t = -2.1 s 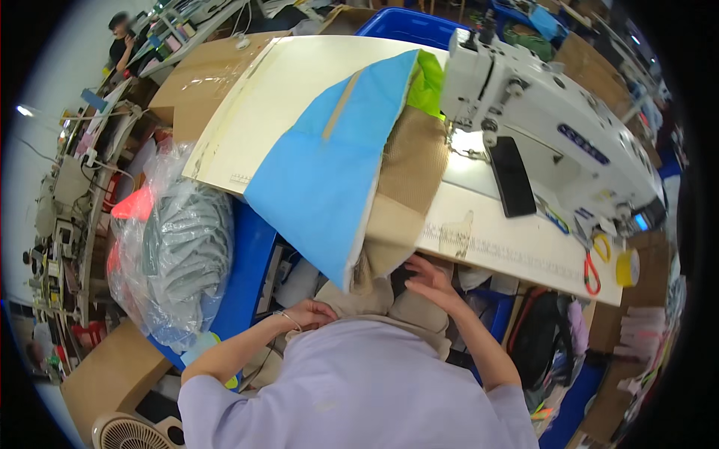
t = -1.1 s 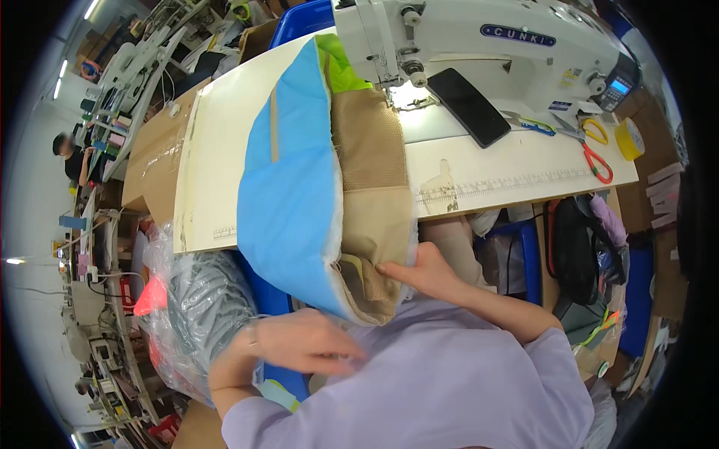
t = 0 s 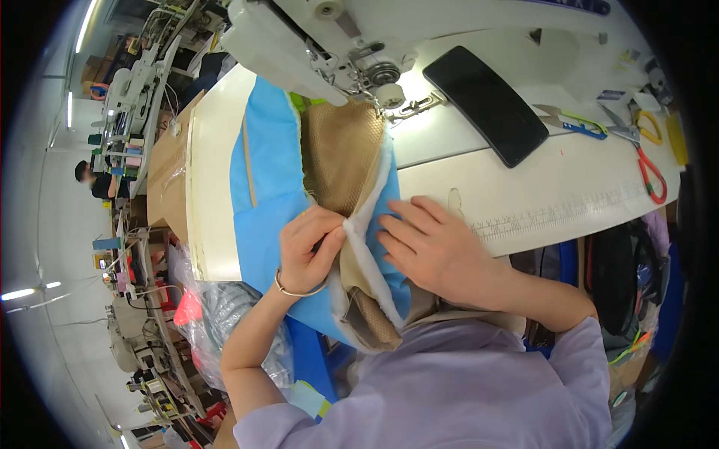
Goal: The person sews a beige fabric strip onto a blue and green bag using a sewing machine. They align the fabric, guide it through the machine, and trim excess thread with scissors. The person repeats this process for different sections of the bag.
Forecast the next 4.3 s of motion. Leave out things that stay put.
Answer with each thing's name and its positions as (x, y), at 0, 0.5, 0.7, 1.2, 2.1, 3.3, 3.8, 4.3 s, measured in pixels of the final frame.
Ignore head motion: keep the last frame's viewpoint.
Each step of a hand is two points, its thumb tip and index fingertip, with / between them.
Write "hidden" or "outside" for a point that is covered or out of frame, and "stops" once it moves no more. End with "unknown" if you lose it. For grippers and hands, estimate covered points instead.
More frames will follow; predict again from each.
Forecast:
blue, green and beige fabric bag: (309, 191) (307, 189) (311, 185) (312, 180) (327, 214) (284, 179) (290, 184) (308, 202)
left hand: (343, 229)/(345, 226) (365, 230)/(380, 198) (367, 219)/(393, 188) (368, 222)/(394, 191) (357, 151)/(382, 124) (351, 187)/(366, 158) (359, 195)/(370, 179) (396, 322)/(367, 324)
right hand: (398, 254)/(389, 234) (416, 264)/(406, 243) (416, 263)/(408, 242) (422, 270)/(410, 250) (416, 197)/(406, 181) (406, 237)/(407, 226) (416, 236)/(411, 228) (423, 231)/(414, 223)

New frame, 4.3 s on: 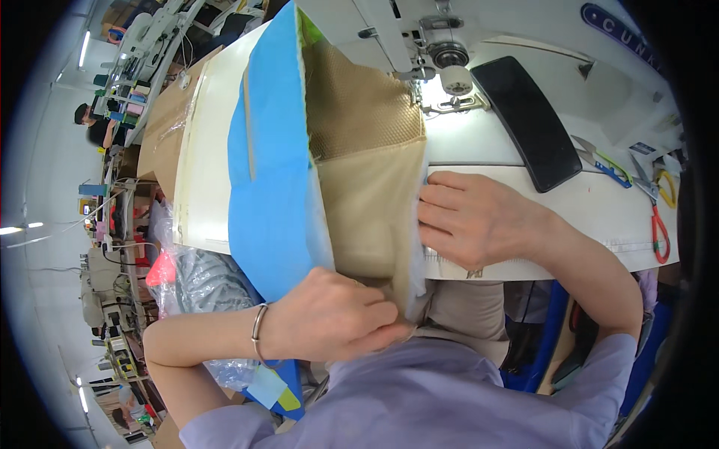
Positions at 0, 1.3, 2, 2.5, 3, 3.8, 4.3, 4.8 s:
blue, green and beige fabric bag: (315, 180) (299, 169) (304, 163) (309, 165) (313, 155) (306, 124) stops
left hand: (390, 330)/(359, 328) (405, 171)/(400, 139) (400, 179)/(398, 171) (385, 170)/(414, 145) (397, 181)/(421, 154) (400, 146)/(425, 122) (398, 140)/(423, 121) (395, 142)/(417, 120)
right hand: (437, 237)/(429, 226) (434, 229)/(435, 214) (422, 216)/(421, 180) (433, 225)/(426, 188) (432, 231)/(428, 207) (446, 210)/(429, 173) stops

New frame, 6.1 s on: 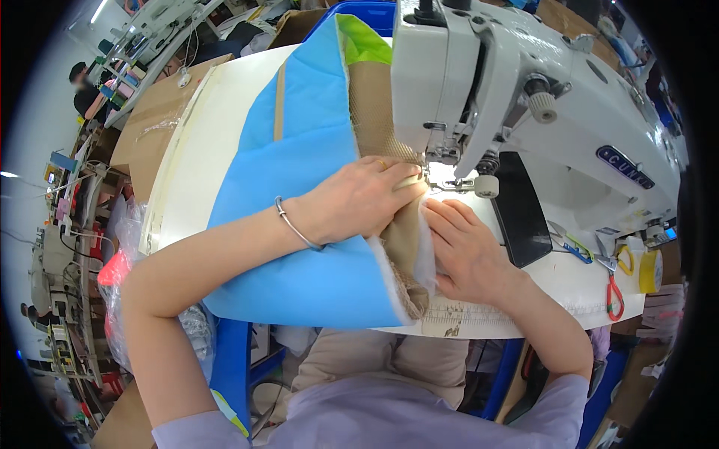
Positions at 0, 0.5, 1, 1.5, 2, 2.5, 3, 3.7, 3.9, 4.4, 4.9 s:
blue, green and beige fabric bag: (317, 166) (323, 206) (293, 214) (275, 261) (308, 253) (313, 245) (324, 273) (313, 242) (315, 248) (306, 232) (308, 241)
left hand: (390, 207)/(421, 186) (326, 169)/(351, 141) (150, 187)/(162, 177) (138, 276)/(140, 262) (372, 115)/(363, 98) (365, 119)/(369, 113) (394, 213)/(412, 222) (367, 321)/(382, 325) (381, 327)/(411, 334) (371, 276)/(410, 266) (389, 277)/(415, 272)
right hand: (431, 270)/(424, 227) (438, 253)/(434, 225) (382, 326)/(366, 292) (330, 409)/(323, 398) (328, 410)/(328, 403) (336, 349)/(328, 331) (325, 393)/(336, 372) (334, 386)/(338, 368) (335, 382)/(338, 368) stops

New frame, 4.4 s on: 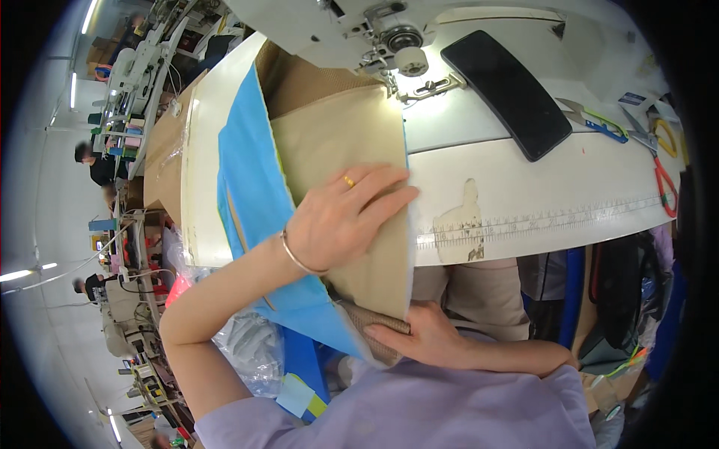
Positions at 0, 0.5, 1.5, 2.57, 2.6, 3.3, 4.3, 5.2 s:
blue, green and beige fabric bag: (298, 191) (303, 198) (289, 169) (286, 210) (280, 215) (273, 230) (280, 164) (290, 183)
left hand: (374, 214)/(408, 191) (392, 210)/(414, 196) (378, 187)/(409, 163) (262, 327)/(275, 322) (290, 357)/(305, 352) (156, 204)/(180, 174) (358, 183)/(387, 146) (373, 205)/(404, 173)
right hand: (369, 332)/(377, 318) (370, 332)/(375, 319) (403, 283)/(388, 299) (363, 314)/(355, 282) (353, 318)/(342, 287) (397, 352)/(395, 345) (378, 293)/(380, 274) (382, 335)/(386, 330)

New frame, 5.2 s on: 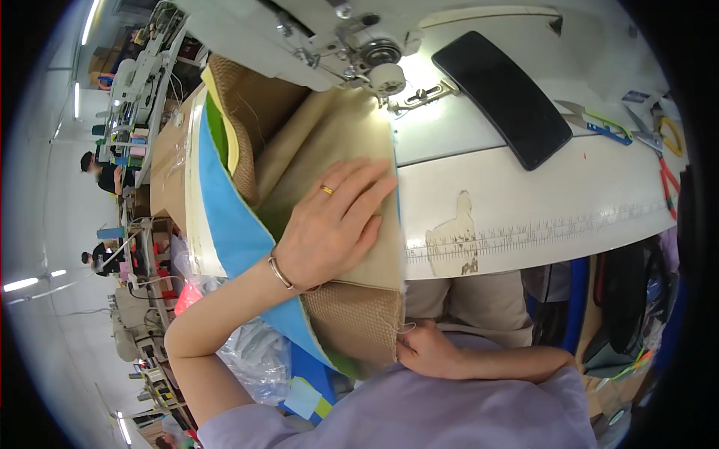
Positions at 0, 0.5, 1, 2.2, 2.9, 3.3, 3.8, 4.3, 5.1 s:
blue, green and beige fabric bag: (286, 196) (297, 196) (275, 195) (278, 199) (290, 203) (294, 198) (306, 186) (283, 180) (308, 272)
left hand: (368, 217)/(397, 185) (389, 225)/(402, 188) (362, 180)/(374, 143) (361, 169)/(366, 155) (366, 201)/(395, 171) (377, 189)/(402, 164) (390, 245)/(404, 199) (360, 197)/(391, 170) (372, 196)/(374, 174)
right hand: (381, 343)/(386, 337) (407, 345)/(398, 340) (401, 334)/(391, 322) (378, 337)/(382, 331) (395, 331)/(391, 332) (399, 327)/(388, 325) (398, 300)/(390, 306) (369, 327)/(382, 328) (378, 330)/(399, 334)

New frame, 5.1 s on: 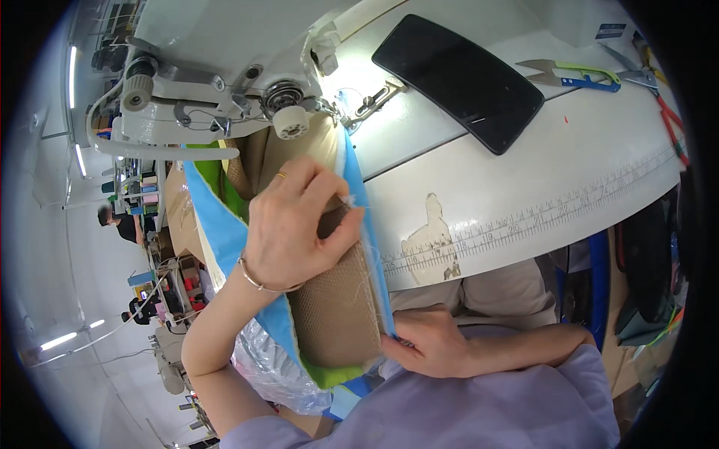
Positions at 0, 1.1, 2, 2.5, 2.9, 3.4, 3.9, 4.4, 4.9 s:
blue, green and beige fabric bag: (298, 297) (291, 219) (292, 214) (275, 194) (275, 220) (253, 244) (310, 235) (283, 213) (286, 224)
left hand: (346, 215)/(341, 194) (359, 239)/(360, 206) (374, 238)/(374, 203) (364, 177)/(361, 156) (194, 210)/(191, 194) (216, 244)/(242, 238) (156, 323)/(171, 312) (317, 279)/(312, 218) (351, 304)/(351, 282)
right hand: (377, 340)/(401, 340) (413, 317)/(404, 318) (397, 324)/(386, 324) (387, 285)/(374, 301) (394, 326)/(389, 306) (300, 366)/(280, 350) (394, 360)/(379, 353) (391, 359)/(379, 348) (401, 355)/(383, 346)

